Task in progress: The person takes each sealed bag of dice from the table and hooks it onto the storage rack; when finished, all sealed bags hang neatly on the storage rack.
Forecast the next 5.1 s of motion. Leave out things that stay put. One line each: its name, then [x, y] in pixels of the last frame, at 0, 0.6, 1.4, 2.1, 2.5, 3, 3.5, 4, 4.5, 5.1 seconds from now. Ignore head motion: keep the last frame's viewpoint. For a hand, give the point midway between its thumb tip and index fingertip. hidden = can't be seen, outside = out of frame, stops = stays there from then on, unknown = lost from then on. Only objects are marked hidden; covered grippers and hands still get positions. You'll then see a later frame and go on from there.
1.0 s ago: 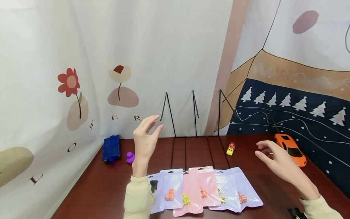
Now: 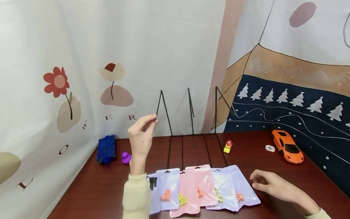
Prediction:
purple bag with orange dice: [241, 186] [241, 186] [242, 182] [243, 171] [240, 164] [240, 153] [239, 143] [238, 138] [237, 134] [233, 130]
right hand: [247, 184] [246, 191] [249, 185] [253, 176] [251, 170] [251, 162] [249, 154] [247, 149] [246, 146] [241, 141]

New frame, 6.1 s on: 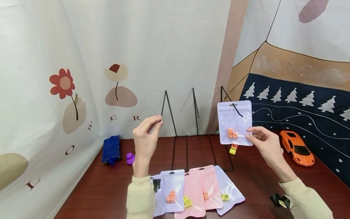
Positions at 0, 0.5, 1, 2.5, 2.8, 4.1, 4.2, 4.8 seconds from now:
purple bag with orange dice: [235, 123] [232, 119] [229, 115] [224, 106] stops
right hand: [243, 133] [239, 129] [235, 125] [229, 115] [230, 115] [228, 124] [229, 125] [232, 135]

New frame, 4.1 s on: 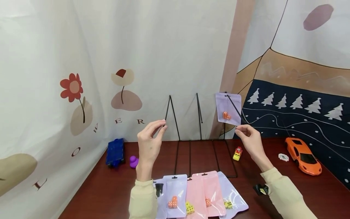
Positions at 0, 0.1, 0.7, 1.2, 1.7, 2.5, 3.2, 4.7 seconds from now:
right hand: [232, 129] [233, 130] [235, 141] [233, 148] [232, 160] [234, 179] [237, 191] [238, 200]

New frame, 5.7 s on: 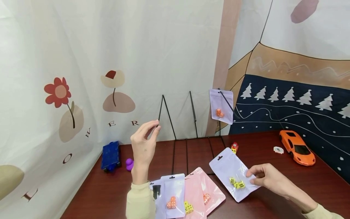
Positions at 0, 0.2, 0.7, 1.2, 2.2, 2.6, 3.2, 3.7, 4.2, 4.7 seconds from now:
purple bag with yellow dice: [234, 175] [233, 170] [231, 161] [231, 155] [239, 142] [241, 137] [242, 137] [238, 135] [235, 130] [233, 126]
right hand: [245, 181] [244, 177] [243, 171] [242, 164] [249, 155] [250, 150] [251, 149] [247, 146] [243, 142] [241, 138]

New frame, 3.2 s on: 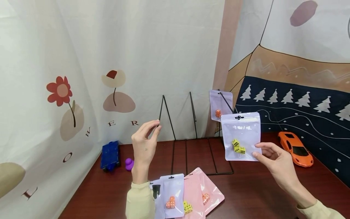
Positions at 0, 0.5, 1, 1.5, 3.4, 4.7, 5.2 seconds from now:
purple bag with yellow dice: [241, 137] [237, 135] [234, 130] [233, 126] [225, 115] [222, 110] [223, 110]
right hand: [250, 149] [246, 147] [242, 143] [240, 138] [230, 127] [226, 120] [228, 119]

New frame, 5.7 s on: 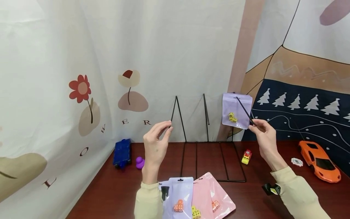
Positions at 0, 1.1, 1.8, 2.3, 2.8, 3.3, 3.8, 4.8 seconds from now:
pink bag with orange dice: [214, 198] [214, 198] [214, 198] [213, 196] [215, 196] [219, 195] [221, 186] [222, 159]
right hand: [245, 124] [229, 148] [222, 187] [218, 194] [220, 197] [221, 196] [227, 188] [231, 166]

